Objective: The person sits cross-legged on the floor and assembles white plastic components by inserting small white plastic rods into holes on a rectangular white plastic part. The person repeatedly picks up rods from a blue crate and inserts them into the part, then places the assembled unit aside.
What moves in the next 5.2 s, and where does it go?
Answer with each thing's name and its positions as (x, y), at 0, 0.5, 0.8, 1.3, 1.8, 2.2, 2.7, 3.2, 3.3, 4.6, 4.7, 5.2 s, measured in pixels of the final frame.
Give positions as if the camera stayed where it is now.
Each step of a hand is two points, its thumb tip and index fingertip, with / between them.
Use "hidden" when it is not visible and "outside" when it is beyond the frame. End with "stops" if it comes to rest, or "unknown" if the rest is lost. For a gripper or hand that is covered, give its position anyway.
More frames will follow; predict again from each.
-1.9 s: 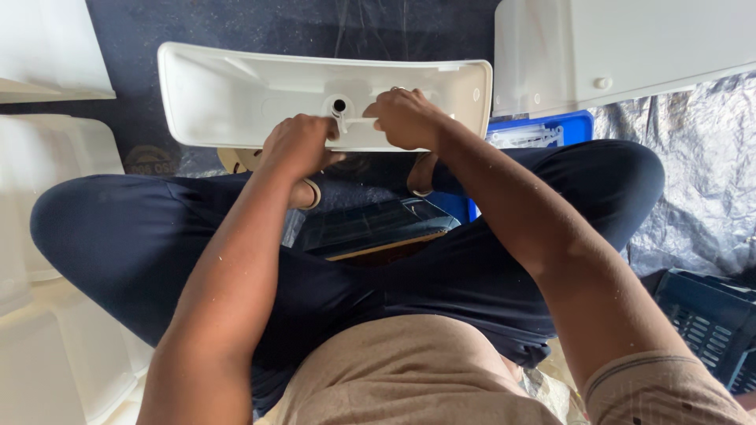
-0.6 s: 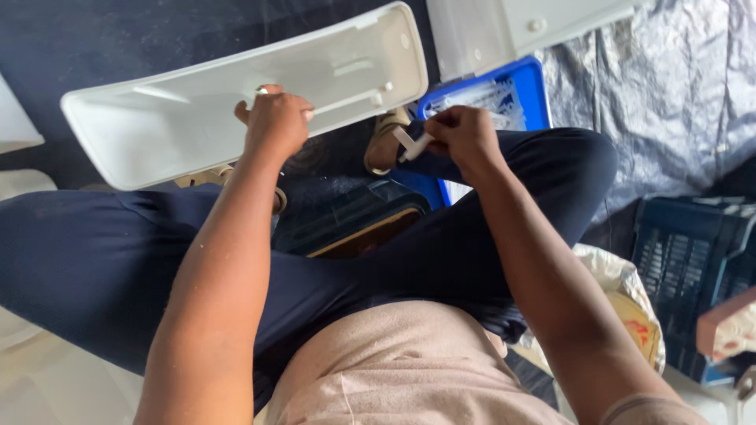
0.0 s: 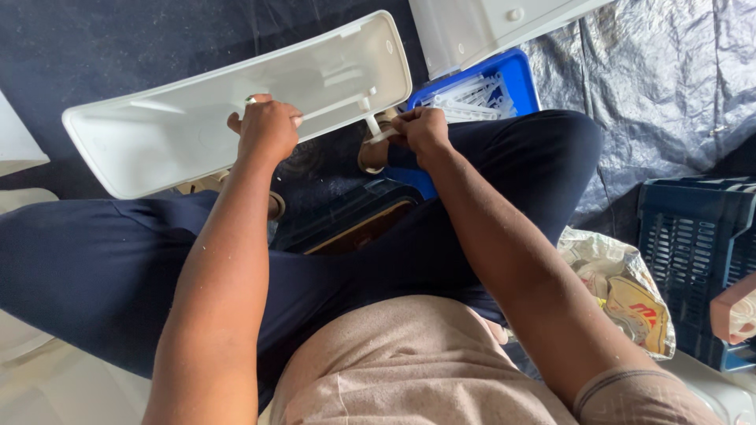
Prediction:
white plastic cistern tank: (240, 109) (240, 111) (241, 113) (240, 114) (240, 118) (238, 117) (232, 119) (234, 117) (235, 118) (269, 102) (270, 100) (255, 106)
white plastic flush handle: (380, 133) (374, 120) (368, 123) (363, 123) (361, 123) (355, 121) (347, 120) (350, 119) (351, 118) (344, 117) (347, 116) (350, 122)
left hand: (294, 121)/(303, 121) (292, 128)/(302, 122) (277, 132)/(294, 123) (266, 130)/(304, 116) (268, 130)/(306, 120) (309, 126)/(331, 104) (337, 102)/(341, 90) (338, 100)/(345, 88) (338, 101)/(345, 89) (337, 131)/(323, 99) (335, 131)/(325, 102) (299, 145)/(309, 128)
right hand: (393, 119)/(394, 121) (400, 96)/(390, 102) (376, 108)/(380, 104) (373, 102)/(394, 102) (364, 106)/(394, 104) (357, 113)/(387, 103) (351, 109)/(381, 101) (349, 116)/(387, 97) (349, 116)/(389, 98) (603, 133)/(589, 143) (556, 163)/(551, 169) (468, 227)/(473, 220)

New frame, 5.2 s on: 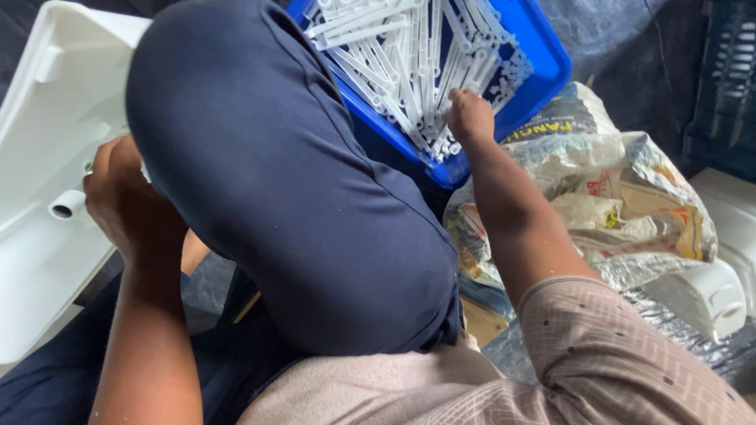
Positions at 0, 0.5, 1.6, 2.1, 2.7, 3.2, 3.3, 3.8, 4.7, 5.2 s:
white plastic cistern tank: (59, 177) (48, 194) (72, 171) (69, 178) (59, 172) (83, 145) (79, 126) (79, 121) (69, 163) (68, 171)
white plastic flush handle: (194, 117) (203, 121) (190, 91) (194, 95) (196, 102) (195, 87) (195, 85) (195, 71) (213, 93) (213, 102)
white plastic lever rod: hidden hidden (125, 150) (112, 160) (123, 154) hidden hidden hidden (137, 138) (134, 149)
left hand: (158, 177)/(154, 149) (213, 136)/(158, 113) (199, 105)/(159, 88) (201, 112)/(149, 88) (164, 98)/(150, 77) (194, 94)/(179, 79) (171, 78)/(166, 64) (161, 82)/(156, 68) (183, 97)/(191, 95) (190, 109)/(180, 93)
right hand: (450, 113)/(454, 102) outside (164, 54)/(152, 50) (217, 76)/(161, 47) (220, 111)/(170, 69) (227, 88)/(185, 54) (217, 89)/(175, 45) (211, 81)/(159, 40) (227, 112)/(181, 62) (231, 121)/(184, 70)

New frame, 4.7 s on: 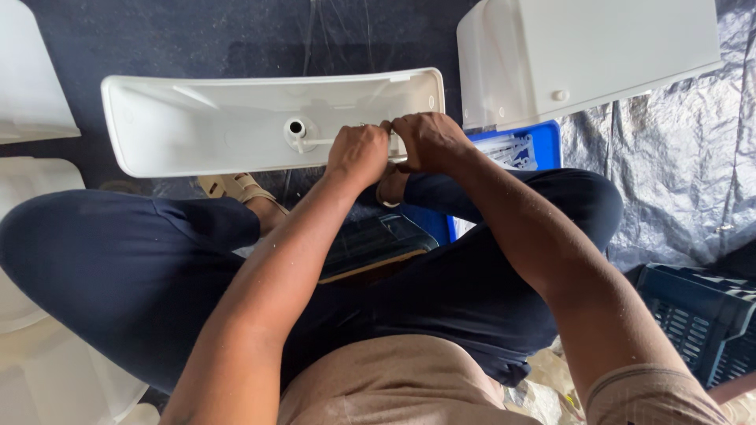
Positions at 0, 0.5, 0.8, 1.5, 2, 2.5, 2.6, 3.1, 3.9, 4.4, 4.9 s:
white plastic cistern tank: (276, 123) (275, 126) (271, 130) (267, 125) (269, 131) (272, 139) (270, 131) (268, 133) (301, 101) (361, 131) (355, 114)
white plastic flush handle: (397, 153) (396, 157) (398, 161) (396, 169) (388, 161) (393, 166) (395, 169) (391, 178) (335, 214) (244, 99) (245, 110)
white plastic lever rod: (324, 142) (321, 145) (321, 147) (315, 150) (310, 153) (313, 159) (312, 160) hidden hidden hidden (296, 112)
left hand: (375, 143)/(379, 145) (378, 151)/(380, 140) (377, 151)/(379, 152) (373, 162)/(370, 170) (381, 171)/(371, 146) (381, 171)/(378, 150) (387, 186)/(376, 156) (393, 199)/(371, 173) (297, 149)/(282, 130) (330, 92)/(320, 85) (253, 127)/(248, 89)
right hand: (398, 167)/(400, 129) (398, 173)/(398, 133) (394, 175)/(399, 136) (396, 178)/(397, 148) (393, 177)/(394, 139) (392, 182)/(392, 140) (391, 187)/(388, 141) (379, 202)/(388, 148) (377, 144)/(382, 134) (334, 128)/(327, 69) (317, 85)/(329, 73)

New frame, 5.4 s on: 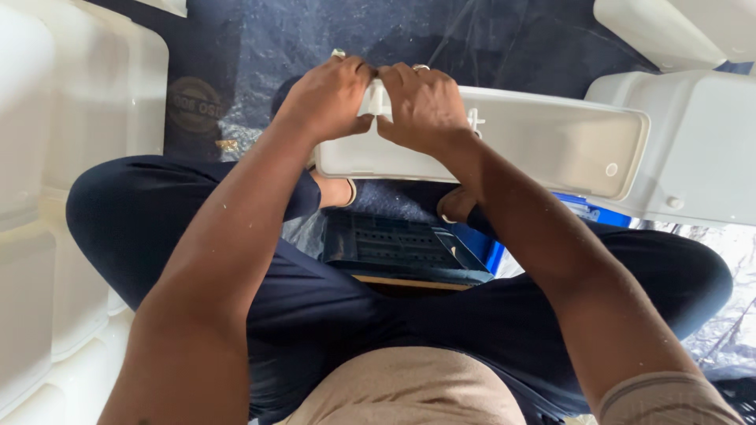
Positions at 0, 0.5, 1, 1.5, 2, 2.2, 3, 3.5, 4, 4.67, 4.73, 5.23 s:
white plastic cistern tank: (482, 139) (484, 142) (485, 135) (485, 131) (489, 148) (488, 146) (493, 114) (450, 113) (468, 126) (384, 32) (370, 45) outside
white plastic flush handle: (376, 90) (381, 99) (379, 93) (376, 90) (383, 97) hidden hidden hidden hidden (262, 47) (261, 47) outside
left hand: (367, 121)/(364, 81) (373, 123)/(369, 91) (373, 122)/(367, 84) (366, 121)/(358, 88) (373, 130)/(367, 102) (375, 112)/(369, 98) (352, 138)/(346, 116) (380, 146)/(371, 135) (333, 125)/(318, 118) (229, 61)/(224, 50) (226, 62)/(222, 56) (186, 16)/outside
right hand: (384, 117)/(386, 72) (386, 123)/(398, 89) (388, 119)/(394, 78) (382, 121)/(387, 80) (372, 129)/(402, 99) (376, 126)/(398, 84) (412, 123)/(409, 75) (486, 141)/(511, 135) (604, 135)/(624, 137) (474, 143)/(486, 125) (464, 138)/(474, 122) (420, 84)/(423, 77)

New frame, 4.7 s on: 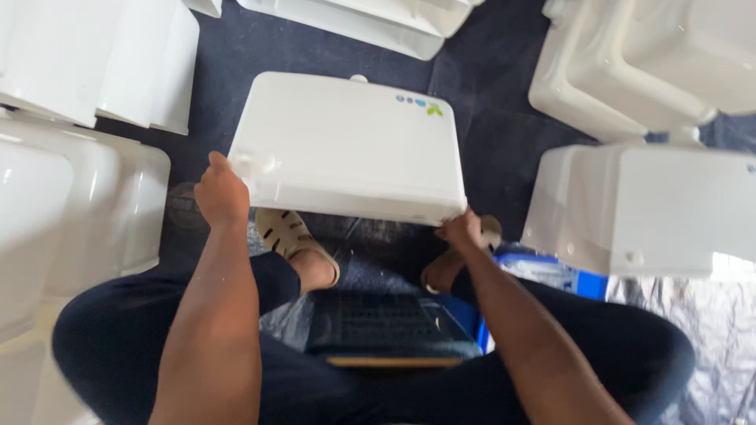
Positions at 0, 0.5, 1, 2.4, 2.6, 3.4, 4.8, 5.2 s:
white plastic cistern tank: (348, 148) (308, 101) (305, 88) stops
white plastic cistern tank: (699, 47) (699, 47) hidden hidden (719, 170) (389, 209) (388, 215) (391, 223)
white plastic flush handle: (254, 162) (214, 121) (222, 111) stops
left hand: (225, 172)/(222, 168) (193, 139)/(185, 121) (194, 125)/(170, 97) (378, 262)/(369, 236) (407, 214)/(379, 150) (371, 250)/(363, 243) (338, 260)/(352, 231) (339, 257)/(344, 235)
right hand: (440, 217)/(448, 201) (396, 174)/(398, 168) (446, 207)/(435, 206) unknown

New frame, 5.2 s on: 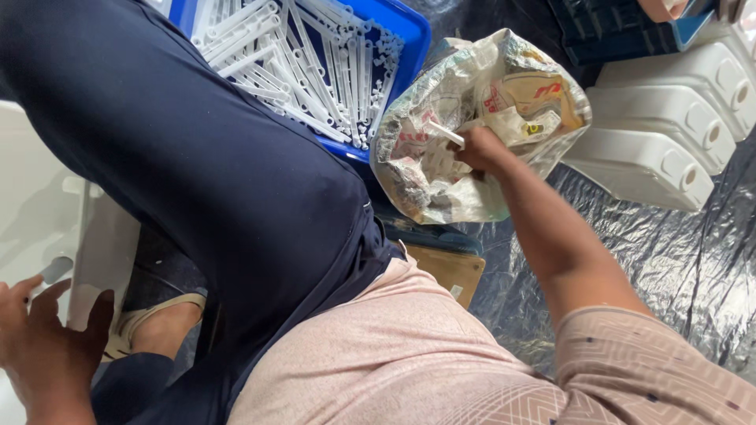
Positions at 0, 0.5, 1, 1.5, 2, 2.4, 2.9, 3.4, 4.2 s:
white plastic cistern tank: (57, 236) (72, 247) (73, 246) (28, 268) (21, 259) (20, 254) (22, 259) stops
white plastic lever rod: (449, 135) (447, 142) (481, 122) (535, 42) (156, 81) (168, 80) (166, 93) (159, 82) hidden
white plastic flush handle: hidden hidden hidden (468, 60) (168, 132) (164, 127) (167, 140) (151, 130) (115, 172)
left hand: (102, 303)/(64, 301) (96, 308)/(63, 305) (105, 301)/(64, 299) (108, 261)/(94, 267) (113, 246)/(98, 241) (114, 245)/(99, 238) (117, 249)/(102, 240) (118, 250)/(103, 242) (122, 259)/(34, 235)
right hand: (453, 157)/(449, 146) (451, 166)/(449, 150) (493, 143)/(510, 117) (450, 90)/(457, 56) (185, 138)/(168, 119) (179, 127)/(167, 112) (178, 138)/(167, 126) (159, 132)/(145, 113) (81, 162)/(55, 158)

